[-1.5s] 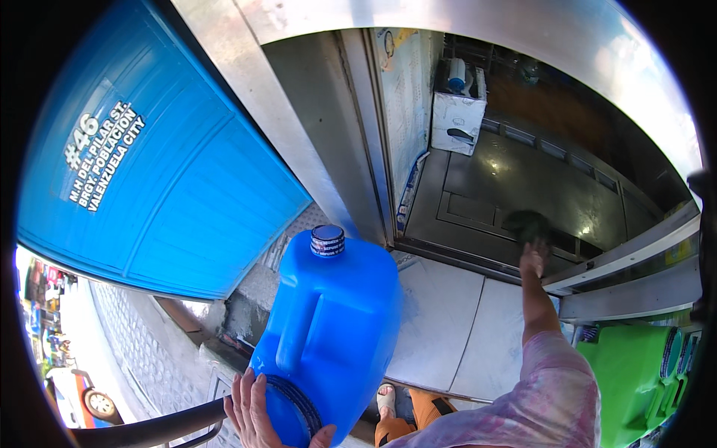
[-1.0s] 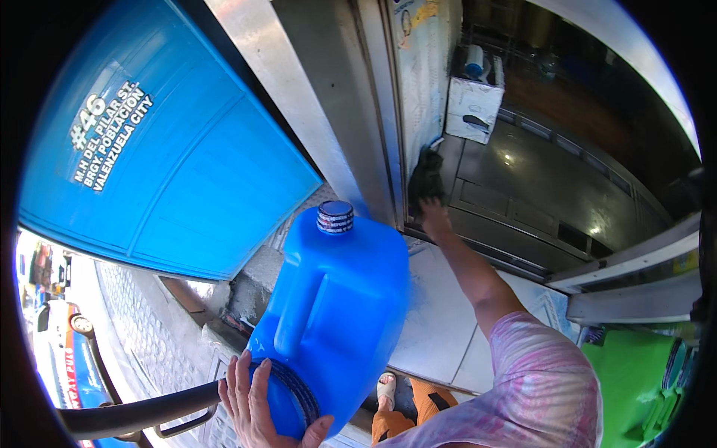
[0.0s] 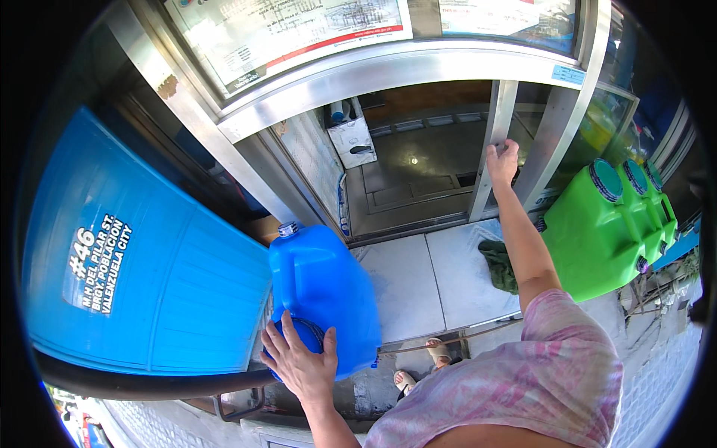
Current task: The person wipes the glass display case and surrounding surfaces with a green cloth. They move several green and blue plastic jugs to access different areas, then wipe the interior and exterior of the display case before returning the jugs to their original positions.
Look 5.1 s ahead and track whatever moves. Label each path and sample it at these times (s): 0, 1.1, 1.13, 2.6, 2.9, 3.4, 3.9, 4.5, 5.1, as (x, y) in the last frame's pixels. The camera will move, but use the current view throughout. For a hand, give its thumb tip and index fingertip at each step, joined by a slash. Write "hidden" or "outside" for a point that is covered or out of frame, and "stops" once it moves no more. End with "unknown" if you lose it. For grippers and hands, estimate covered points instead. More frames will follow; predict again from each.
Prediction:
dark green cloth: (499, 264) (499, 264) (499, 264) (513, 310) (377, 404) (281, 432) (258, 399) (261, 359) (273, 345)
sliding glass panel with metal frame: (538, 140) (430, 148) (432, 147) (415, 179) (415, 179) (415, 179) (415, 179) (415, 179) hidden
left hand: (335, 328)/(281, 315) (330, 331)/(276, 320) (330, 332)/(275, 320) (343, 372)/(325, 351) (261, 429)/(237, 432) outside outside (260, 391)/(246, 378) (267, 374)/(267, 368)
right hand: (488, 145)/(505, 141) (320, 193)/(321, 185) (325, 198)/(324, 186) (506, 326)/(502, 311) (396, 390)/(391, 387) (297, 399)/(296, 385) (282, 358)/(281, 347) (288, 354)/(289, 340) (289, 350)/(293, 338)

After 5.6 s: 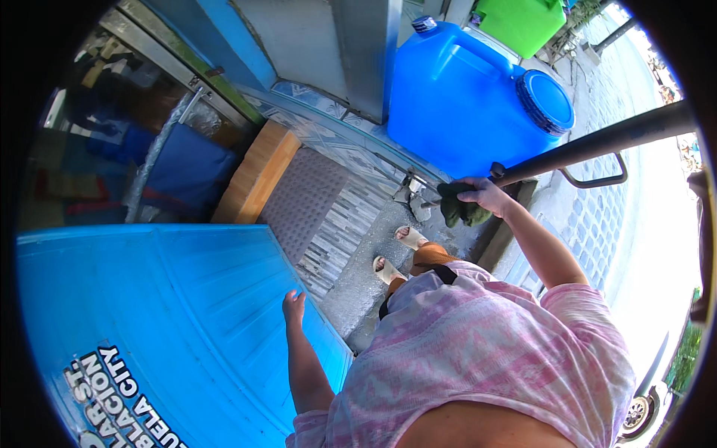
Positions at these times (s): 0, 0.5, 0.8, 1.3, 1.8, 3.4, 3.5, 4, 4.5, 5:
dark green cloth: (460, 204) (372, 181) (334, 117) (293, 96) (393, 153) hidden hidden outside outside outside
left hand: (304, 292)/(296, 291) (260, 234)/(245, 225) (247, 228)/(233, 220) (281, 247)/(269, 236) (253, 248)/(248, 234) (262, 238)/(257, 226) (266, 236)/(261, 224) (267, 225)/(263, 215) (270, 224)/(265, 218) (262, 211)/(258, 203)
right hand: (459, 198)/(451, 186) (376, 182)/(365, 170) (346, 141)/(333, 128) (283, 109)/(281, 98) (406, 183)/(395, 167) unknown

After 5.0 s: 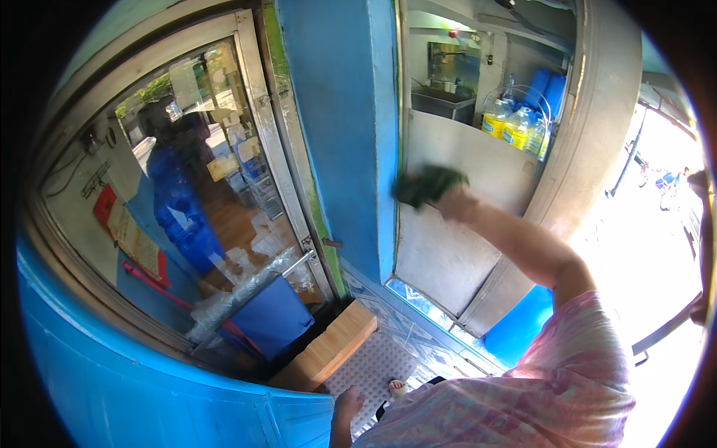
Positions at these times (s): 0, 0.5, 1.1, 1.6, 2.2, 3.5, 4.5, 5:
dark green cloth: (427, 185) (440, 245) (451, 311) (389, 295) (492, 397) (359, 309) (327, 332) (323, 325)
blue metal gate with address lettering: (179, 403) (179, 403) (179, 403) (302, 363) (289, 395) outside outside outside
left hand: (365, 397)/(359, 388) (374, 418)/(367, 409) (367, 422)/(361, 413) (309, 392)/(302, 381) (275, 401)/(262, 403) (114, 372)/(110, 375) (554, 445)/(577, 445) (641, 363)/(660, 343)
right hand: (443, 201)/(439, 194) outside (455, 326)/(446, 319) (382, 312)/(376, 300) (493, 410)/(490, 402) (362, 310)/(363, 311) (325, 328)/(325, 336) (320, 323)/(322, 331)

